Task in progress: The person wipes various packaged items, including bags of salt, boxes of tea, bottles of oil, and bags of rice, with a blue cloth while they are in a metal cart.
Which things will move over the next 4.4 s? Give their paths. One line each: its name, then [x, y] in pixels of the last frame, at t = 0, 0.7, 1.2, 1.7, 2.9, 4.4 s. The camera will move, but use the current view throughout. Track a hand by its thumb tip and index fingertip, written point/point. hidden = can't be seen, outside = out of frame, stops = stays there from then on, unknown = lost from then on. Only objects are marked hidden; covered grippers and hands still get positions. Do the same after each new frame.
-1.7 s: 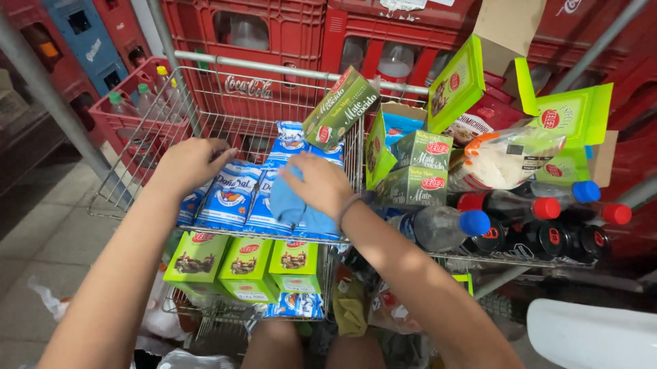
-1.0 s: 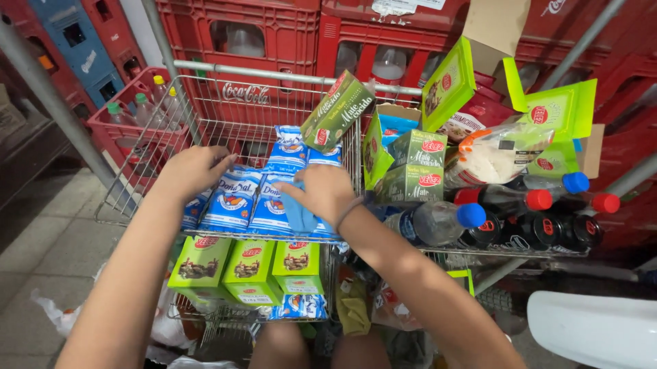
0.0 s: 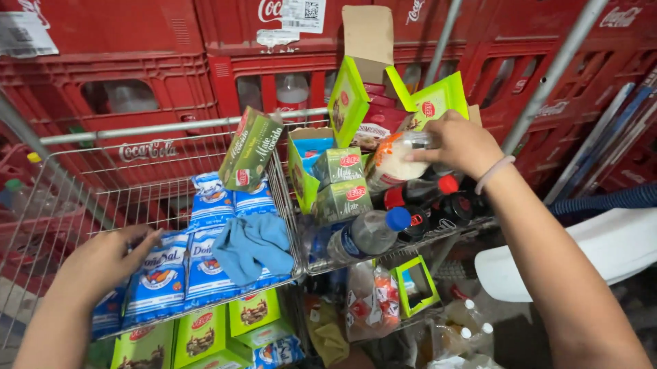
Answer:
orange and white Mandisovi rice bag: [400, 159] [399, 149] [424, 95] hidden [180, 244] [143, 251]
left hand: [159, 238]/[152, 239] [158, 234]/[151, 232] [155, 237]/[151, 239] [149, 238]/[149, 234] [130, 221]/[147, 233] [126, 216]/[139, 239]
right hand: [406, 160]/[422, 136] [414, 119]/[416, 117] [463, 13]/[478, 31] unknown

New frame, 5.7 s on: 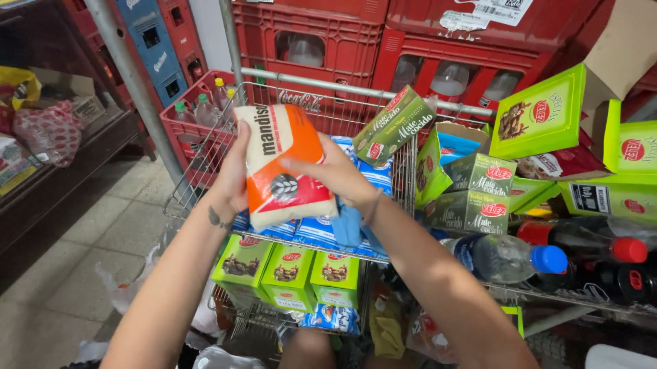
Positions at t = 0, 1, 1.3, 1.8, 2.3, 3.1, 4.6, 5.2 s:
blue cloth: [349, 224] [336, 227] [330, 208] [261, 185] [234, 113] [346, 128] [286, 88] [328, 96]
orange and white Mandisovi rice bag: [284, 164] [268, 162] [267, 162] [267, 133] [284, 181] [278, 162] stops
left hand: [249, 123]/[284, 129] [213, 131]/[259, 128] [218, 130]/[262, 128] [221, 124]/[277, 127] [249, 130]/[286, 130] [232, 130]/[282, 131] [225, 135]/[275, 124] [227, 137]/[277, 129]
right hand: [275, 172]/[285, 143] [354, 236]/[332, 222] [342, 223]/[321, 210] [265, 227]/[236, 204] [234, 123]/[225, 89] [350, 128]/[360, 106] [278, 81]/[282, 69] [332, 83]/[341, 69]

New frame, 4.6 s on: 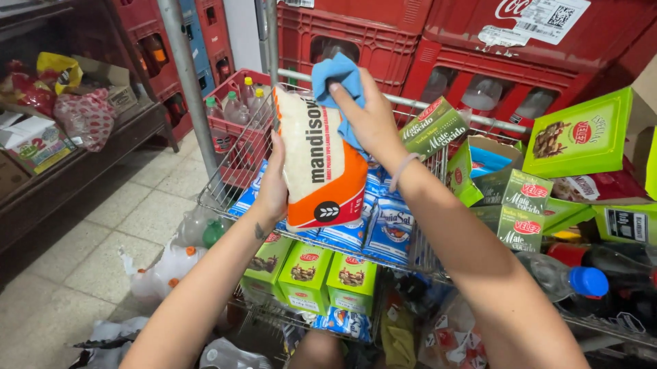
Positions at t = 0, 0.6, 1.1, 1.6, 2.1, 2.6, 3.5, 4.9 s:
blue cloth: [340, 92] [378, 102] [319, 113] [335, 185] [385, 206] [330, 97] [323, 194] [290, 158]
orange and white Mandisovi rice bag: [319, 159] [322, 158] [315, 170] [298, 153] [315, 161] [319, 161] [301, 141] [307, 122]
left hand: [278, 134]/[322, 126] [280, 135]/[324, 131] [271, 130]/[319, 126] [256, 125]/[303, 121] [268, 128]/[314, 128] [278, 134]/[324, 130] [260, 125]/[305, 117] [259, 130]/[305, 124]
right hand: [335, 86]/[337, 74] [385, 91]/[393, 78] [327, 139]/[309, 108] [352, 218]/[322, 199] [386, 212]/[386, 194] [331, 109]/[334, 69] [329, 233]/[312, 231] [273, 204]/[260, 163]

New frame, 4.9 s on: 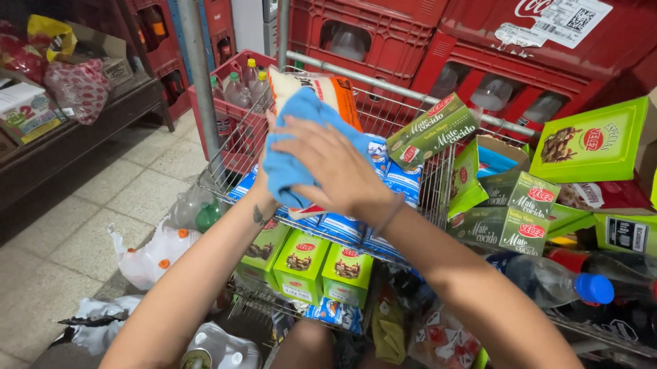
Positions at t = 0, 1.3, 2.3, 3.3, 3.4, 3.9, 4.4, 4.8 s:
blue cloth: [303, 144] [362, 181] [389, 199] [390, 194] [389, 194] [405, 213] [402, 221] [402, 206]
orange and white Mandisovi rice bag: [320, 108] [316, 141] [340, 150] [339, 159] [338, 159] [366, 166] [373, 163] [374, 168]
left hand: [271, 112]/[318, 109] [283, 109]/[322, 113] [349, 124]/[357, 166] [341, 132]/[339, 171] [342, 134]/[339, 170] [377, 169]/[358, 159] [375, 188]/[355, 171] [377, 179]/[357, 145]
right hand: [282, 191]/[270, 146] [359, 169]/[375, 164] [361, 160]/[358, 152] [367, 166]/[383, 133] [366, 168]/[379, 132] [374, 164]/[387, 129] [366, 167]/[388, 134] [383, 147]/[404, 107]

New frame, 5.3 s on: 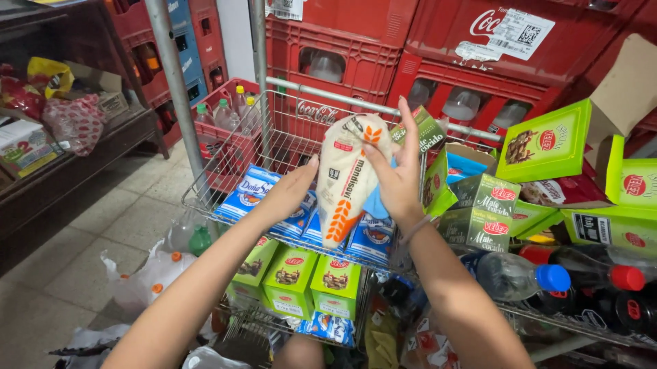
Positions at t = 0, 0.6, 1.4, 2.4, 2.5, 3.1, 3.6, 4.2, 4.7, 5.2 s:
blue cloth: [377, 201] [401, 194] [376, 213] [366, 217] [366, 213] [365, 217] [374, 222] [374, 219] [357, 170] [313, 175]
orange and white Mandisovi rice bag: [349, 176] [372, 164] [329, 183] [330, 181] [330, 176] [323, 160] [307, 155] [316, 166] [312, 170] [303, 153]
left hand: [327, 155]/[328, 163] [341, 125]/[361, 144] [329, 146]/[328, 169] [308, 143]/[314, 169] [307, 138]/[321, 166] [283, 109]/[329, 124] [276, 112]/[318, 119] [321, 128]/[327, 139] [311, 128]/[319, 142] [282, 128]/[312, 137]
right hand: [365, 145]/[403, 97] [419, 126]/[430, 106] [330, 145]/[338, 167] [329, 167]/[333, 169] [334, 165]/[339, 165] [336, 169]/[330, 156] [333, 189]/[326, 174] [329, 191]/[338, 186] [359, 162]/[358, 151] [320, 199]/[300, 182]

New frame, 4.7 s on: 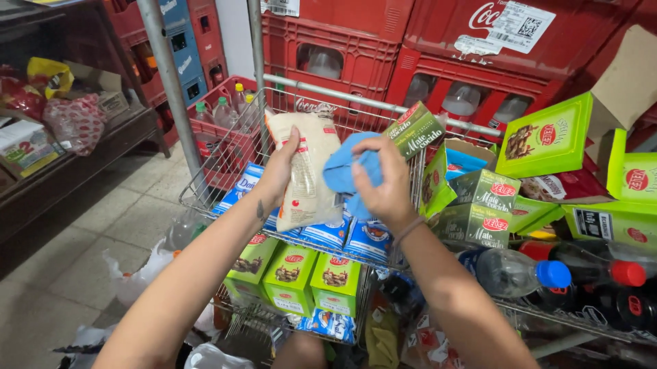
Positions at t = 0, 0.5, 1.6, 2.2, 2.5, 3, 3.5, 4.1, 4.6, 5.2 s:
blue cloth: [351, 169] [306, 175] [320, 162] [314, 169] [347, 151] [374, 156] [372, 124] [337, 163] [352, 174] [326, 140]
orange and white Mandisovi rice bag: [306, 169] [298, 152] [311, 198] [314, 206] [326, 200] [331, 195] [325, 174] [293, 148] [288, 149] [312, 183]
left hand: [304, 127]/[313, 141] [275, 127]/[307, 135] [321, 138]/[337, 153] [305, 131]/[332, 138] [336, 147]/[344, 161] [340, 166]/[340, 195] [319, 160]/[326, 183] [280, 120]/[293, 134] [271, 111]/[282, 129] [321, 143]/[329, 167]
right hand: [352, 160]/[352, 149] [313, 198]/[293, 182] [322, 184]/[315, 173] [315, 182]/[307, 172] [342, 141]/[337, 130] [379, 146]/[376, 141] [381, 119]/[386, 90] [336, 153]/[338, 137] [355, 148]/[354, 143] [308, 160]/[335, 101]

